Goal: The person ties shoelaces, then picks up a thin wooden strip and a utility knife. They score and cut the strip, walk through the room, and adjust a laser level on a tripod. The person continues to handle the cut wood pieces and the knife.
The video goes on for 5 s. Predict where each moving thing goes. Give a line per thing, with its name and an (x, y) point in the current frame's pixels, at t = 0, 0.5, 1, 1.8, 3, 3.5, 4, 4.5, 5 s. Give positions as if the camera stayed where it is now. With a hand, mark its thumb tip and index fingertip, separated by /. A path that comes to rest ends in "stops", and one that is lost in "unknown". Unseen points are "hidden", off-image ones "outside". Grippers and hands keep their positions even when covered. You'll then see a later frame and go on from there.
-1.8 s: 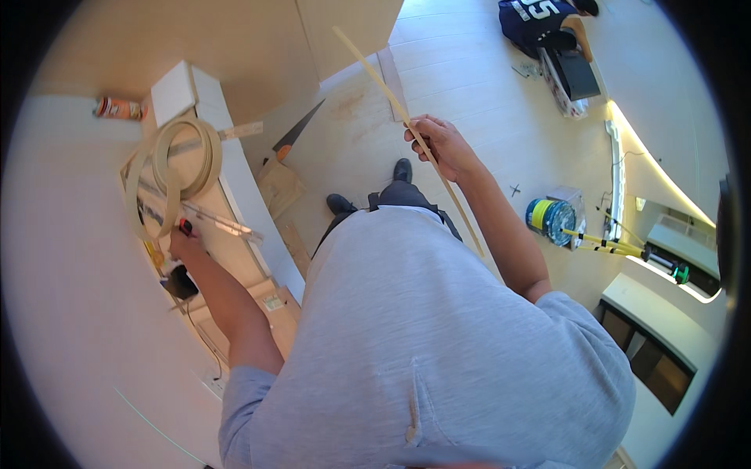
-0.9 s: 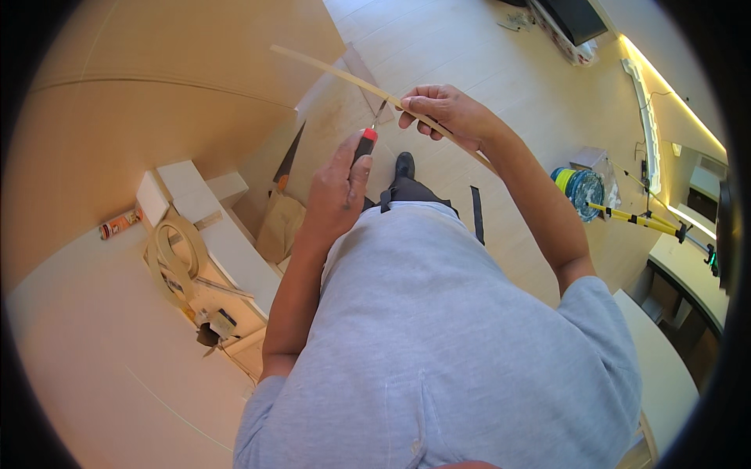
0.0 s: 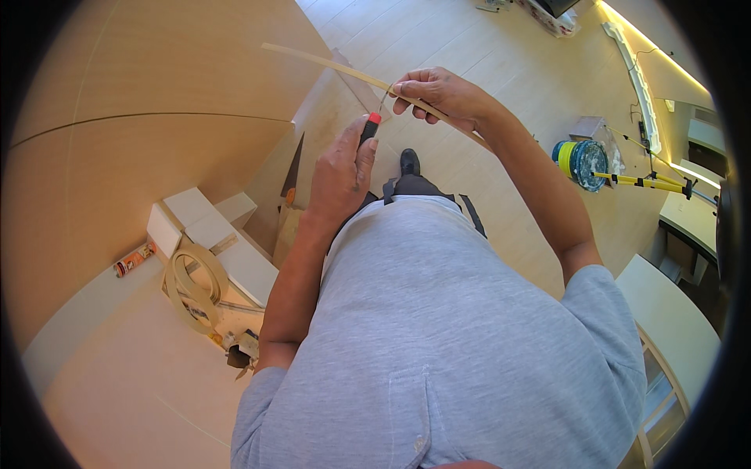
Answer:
red and black utility knife: (368, 131) (373, 127) (374, 126) (364, 114) (382, 130) stops
left hand: (373, 143)/(367, 121) (377, 138)/(372, 117) (377, 135)/(371, 116) (370, 122)/(368, 111) (387, 140)/(381, 121) stops
right hand: (395, 89)/(395, 103) (397, 86)/(395, 99) (405, 85)/(394, 98) (410, 91)/(396, 94) (416, 101)/(406, 104) stops

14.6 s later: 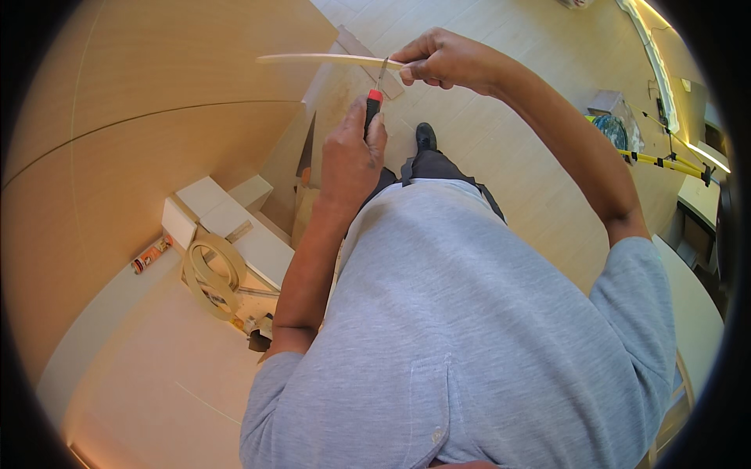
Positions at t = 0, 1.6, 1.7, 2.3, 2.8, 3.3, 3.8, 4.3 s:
left hand: (381, 121)/(368, 101) (379, 126)/(366, 104) (378, 124)/(365, 101) (376, 122)/(365, 100) (374, 117)/(362, 93) (370, 113)/(354, 92) (365, 114)/(353, 93) (366, 119)/(354, 96)
right hand: (406, 77)/(392, 77) (405, 79)/(391, 82) (402, 76)/(392, 81) (402, 75)/(391, 77) (400, 71)/(390, 77) (388, 67)/(378, 67) (394, 71)/(380, 68) (395, 73)/(374, 66)

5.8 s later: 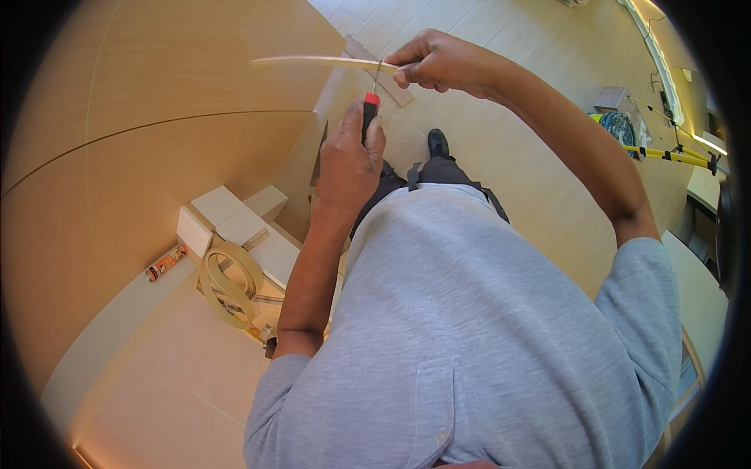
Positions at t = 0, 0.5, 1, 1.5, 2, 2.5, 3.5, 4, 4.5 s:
thin wooden strip: (386, 67) (386, 68) (389, 73) (392, 74) (388, 69) (390, 70) (387, 72) (343, 119) (311, 193)
red and black utility knife: (370, 113) (371, 117) (373, 120) (378, 123) (374, 122) (376, 120) (280, 153) (310, 176) (292, 244)
left hand: (376, 125)/(362, 101) (376, 127)/(362, 103) (378, 131)/(365, 105) (382, 132)/(368, 107) (379, 133)/(366, 107) (380, 130)/(370, 109) (292, 144)/(280, 130) (328, 146)/(318, 155) (306, 205)/(298, 214)
right hand: (403, 80)/(386, 78) (401, 79)/(383, 73) (406, 86)/(391, 86) (406, 88)/(391, 79) (400, 86)/(386, 73) (406, 86)/(392, 85) (402, 78)/(389, 79) (355, 131)/(341, 112) (332, 197)/(310, 183)

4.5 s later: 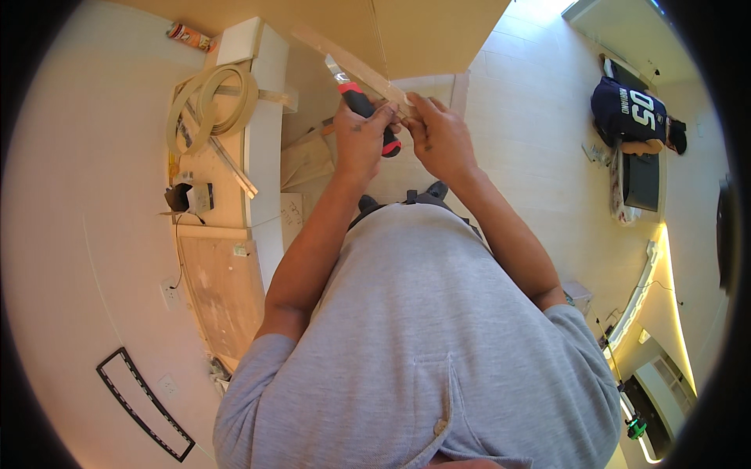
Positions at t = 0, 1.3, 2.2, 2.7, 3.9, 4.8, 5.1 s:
thin wooden strip: (405, 102) (292, 147) (237, 171) (235, 217) (237, 244) (244, 234) (257, 209)
red and black utility knife: (363, 108) (218, 214) (212, 222) stops
left hand: (392, 104)/(377, 102) (227, 204)/(215, 225) (243, 225)/(250, 221) (233, 231)/(243, 224) (271, 292)/(272, 284) (246, 282)/(251, 269) (250, 245)/(255, 236)
right hand: (412, 121)/(412, 97) (297, 155)/(290, 143) (247, 168)/(235, 166) (245, 214)/(232, 210) (257, 273)/(255, 269) (250, 216)/(239, 222) (266, 209)/(248, 212)

